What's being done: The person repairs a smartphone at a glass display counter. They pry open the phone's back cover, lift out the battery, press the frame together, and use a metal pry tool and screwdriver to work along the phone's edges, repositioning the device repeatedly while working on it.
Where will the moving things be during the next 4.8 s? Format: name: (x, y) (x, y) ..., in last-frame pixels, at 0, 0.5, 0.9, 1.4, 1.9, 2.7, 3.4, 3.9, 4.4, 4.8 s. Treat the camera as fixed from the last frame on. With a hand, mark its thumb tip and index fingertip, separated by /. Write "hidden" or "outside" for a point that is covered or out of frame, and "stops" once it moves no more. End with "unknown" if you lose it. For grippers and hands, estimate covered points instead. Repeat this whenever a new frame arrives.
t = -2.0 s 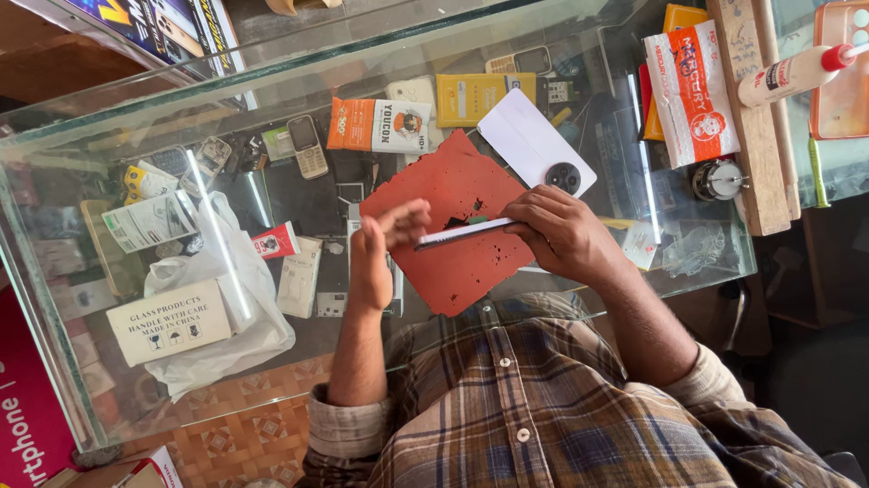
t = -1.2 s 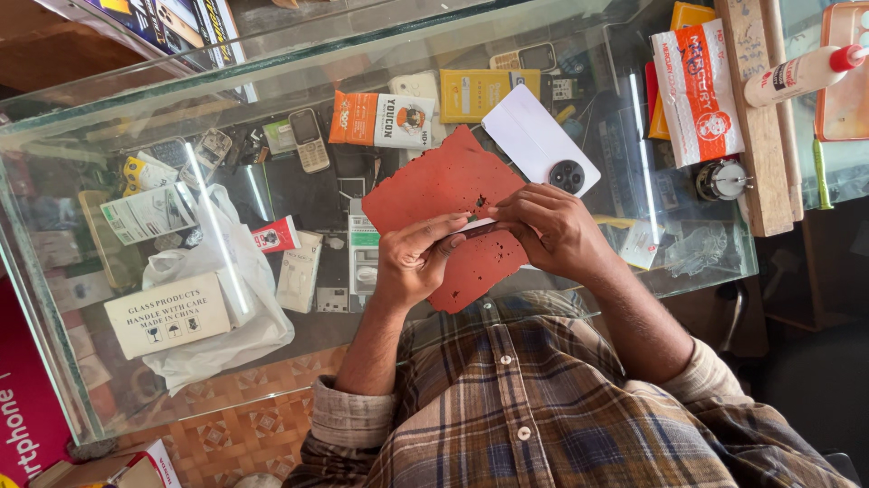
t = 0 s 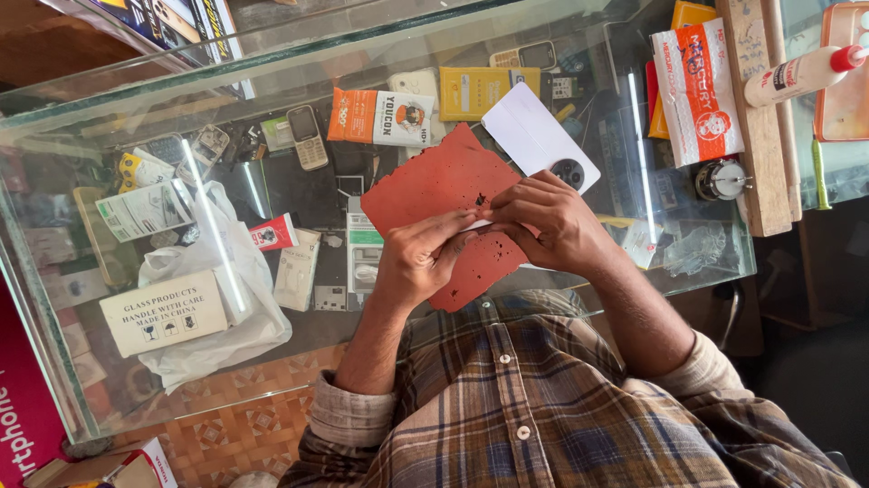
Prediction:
smartphone with back cover removed: (475, 225) (470, 232) (470, 237) (472, 235) (472, 236) (485, 246) (504, 217) (485, 228) (475, 230) (465, 230)
left hand: (473, 233)/(474, 213) (448, 249)/(448, 224) (469, 247)/(465, 228) (474, 247)/(469, 225) (477, 242)/(475, 223) (462, 260)/(470, 235) (466, 239)/(470, 216) (444, 248)/(456, 224) (455, 240)/(464, 219) (459, 249)/(446, 209)
right hand: (495, 233)/(495, 222) (506, 228)/(506, 214) (491, 237)/(488, 222) (493, 240)/(487, 219) (498, 236)/(497, 225) (510, 248)/(506, 229) (564, 212)/(566, 203) (513, 234)/(510, 213) (492, 240)/(488, 222) (492, 232)/(488, 219)

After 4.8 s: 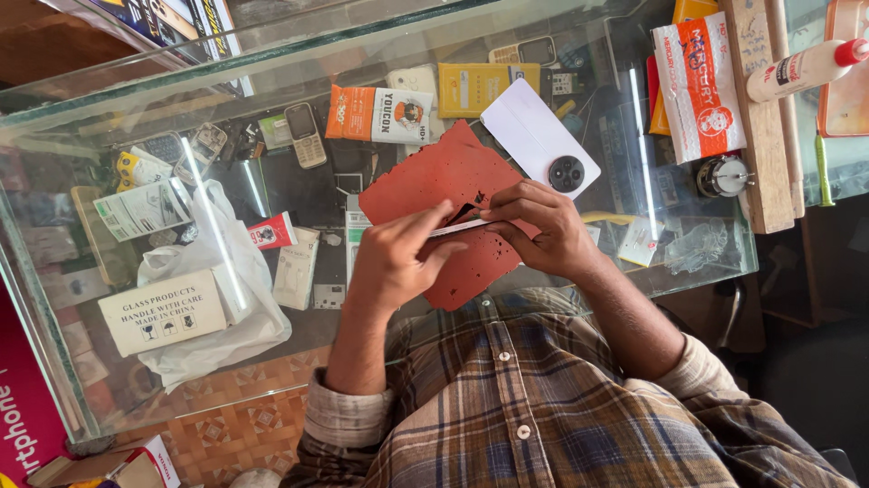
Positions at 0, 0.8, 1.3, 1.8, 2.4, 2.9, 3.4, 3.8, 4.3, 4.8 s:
left hand: (459, 247)/(445, 207) (440, 239)/(442, 220) (449, 239)/(452, 223) (451, 241)/(452, 223) (449, 238)/(454, 219) (456, 236)/(455, 219) (456, 234)/(456, 216) (454, 235)/(455, 217) (454, 236)/(457, 220) (446, 244)/(424, 206)
right hand: (491, 229)/(488, 217) (472, 237)/(468, 227) (482, 238)/(475, 229) (484, 240)/(476, 217) (481, 240)/(474, 223) (493, 230)/(486, 212) (488, 230)/(474, 220) (494, 232)/(482, 224) (484, 223)/(491, 221) (481, 250)/(475, 220)

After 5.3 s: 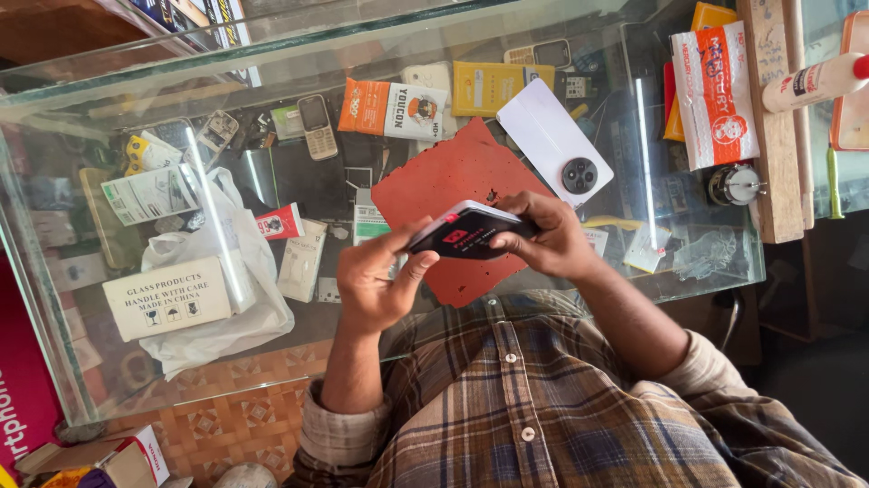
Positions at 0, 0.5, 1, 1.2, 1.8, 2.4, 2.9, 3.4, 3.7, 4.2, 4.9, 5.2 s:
smartphone with back cover removed: (468, 232) (484, 244) (490, 253) (493, 255) (511, 254) (516, 269) (507, 275) (508, 276) (503, 269) (487, 253) (481, 238) (493, 237)
yellow-edged phone battery: hidden hidden hidden hidden hidden (478, 255) (475, 257) (448, 242) (440, 246) (431, 238) (435, 229) (435, 229)
left hand: (435, 253)/(423, 219) (470, 268)/(465, 239) (479, 272)/(477, 247) (477, 273)/(477, 249) (511, 275)/(482, 219) (472, 257)/(471, 228) (462, 257)/(473, 236) (461, 245)/(458, 240) (467, 267)/(445, 243) (438, 240)/(437, 233) (444, 229)/(443, 224) (430, 231)/(440, 223)
right hand: (496, 243)/(497, 222) (495, 253)/(495, 228) (519, 267)/(527, 219) (523, 256)/(524, 236) (521, 258)/(518, 238) (531, 270)/(541, 255) (530, 300)/(526, 276) (538, 302)/(548, 272) (588, 286)/(577, 222) (493, 296)/(522, 245) (505, 272)/(514, 254) (540, 251)/(549, 251)

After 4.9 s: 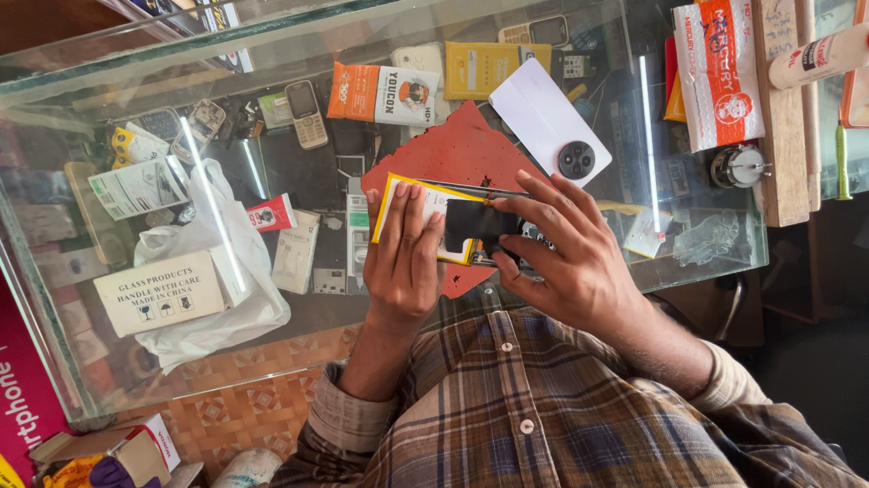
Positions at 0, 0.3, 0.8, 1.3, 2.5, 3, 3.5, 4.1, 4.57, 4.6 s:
smartphone with back cover removed: (475, 228) (487, 227) (491, 229) (486, 221) (515, 218) (515, 213) (514, 213) (515, 217) stops
yellow-edged phone battery: (428, 220) (427, 219) (424, 222) (428, 220) (455, 239) (452, 242) (457, 234) (468, 242) stops
left hand: (437, 219)/(435, 214) (423, 221)/(432, 213) (441, 228)/(427, 217) (435, 217)/(433, 212) (446, 243)/(402, 198) (421, 243)/(404, 204) (438, 248)/(414, 219) (427, 245)/(427, 231) stops
right hand: (500, 262)/(509, 244) (536, 240)/(545, 240) (562, 247)/(542, 235) (552, 213)/(532, 180) (549, 212)/(535, 171) (560, 197)/(543, 158) (560, 195)/(544, 154) (562, 200)/(546, 161) stops

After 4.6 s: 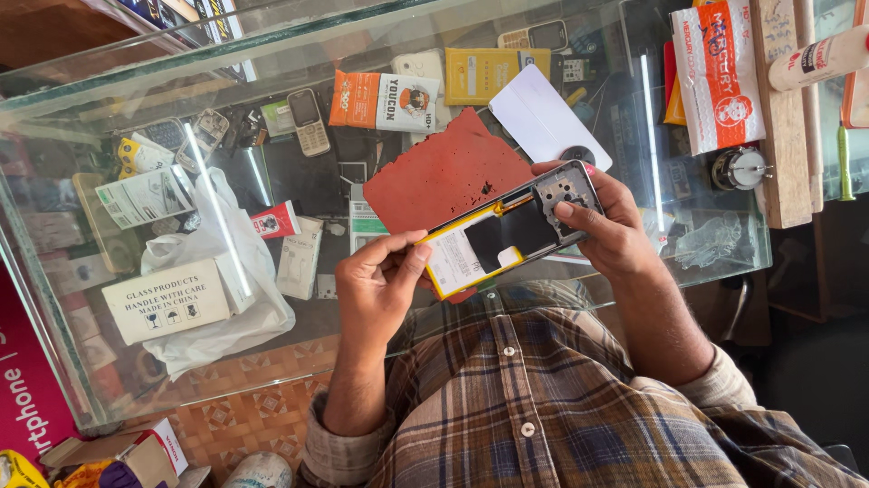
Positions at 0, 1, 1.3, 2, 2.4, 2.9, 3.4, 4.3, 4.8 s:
smartphone with back cover removed: (515, 228) (508, 265) (493, 250) (502, 247) (501, 246) (503, 242) (509, 246) (506, 236) (476, 211)
yellow-edged phone battery: (468, 252) (499, 282) (490, 266) (502, 259) (500, 258) (500, 257) (506, 261) (504, 255) hidden
left hand: (424, 247)/(425, 235) (457, 252)/(513, 231) (477, 257)/(479, 201) (505, 273)/(493, 196) (507, 274)/(491, 199) (506, 274)/(486, 196) (507, 288)/(490, 202) (508, 288)/(485, 191) (458, 204)/(462, 166)
right hand: (561, 209)/(542, 171) (538, 206)/(507, 190) (524, 275)/(524, 208) (526, 207)/(530, 197) (524, 204)/(527, 192) (534, 210)/(529, 167) (535, 215)/(529, 205) (534, 205)/(525, 179) (501, 259)/(491, 213)

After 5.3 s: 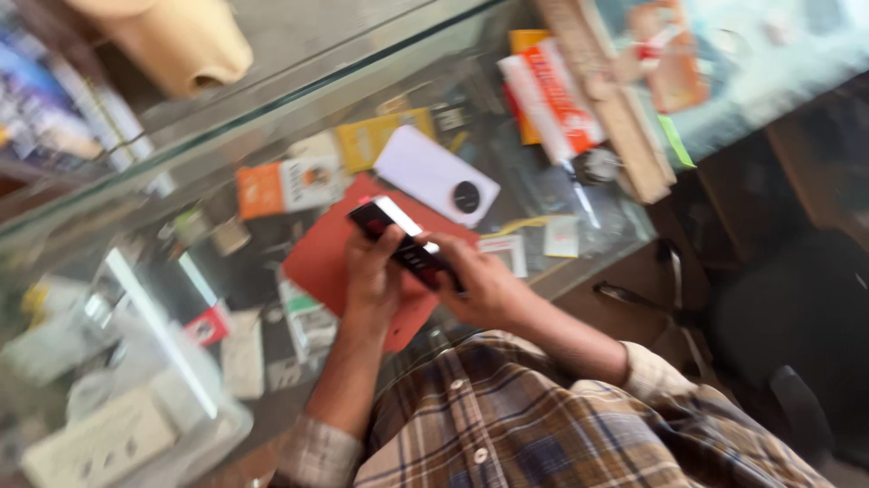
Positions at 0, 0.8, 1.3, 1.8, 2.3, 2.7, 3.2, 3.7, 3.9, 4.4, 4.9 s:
smartphone with back cover removed: (406, 244) (375, 249) (385, 252) (407, 259) stops
left hand: (396, 229)/(388, 214) (347, 231)/(352, 228) (359, 239)/(354, 218) (393, 243)/(388, 238) (401, 241)/(394, 234) stops
right hand: (443, 279)/(427, 236) (414, 294)/(394, 241) (421, 296)/(405, 250) (444, 296)/(419, 252) (454, 290)/(425, 251) (458, 288)/(431, 249) stops

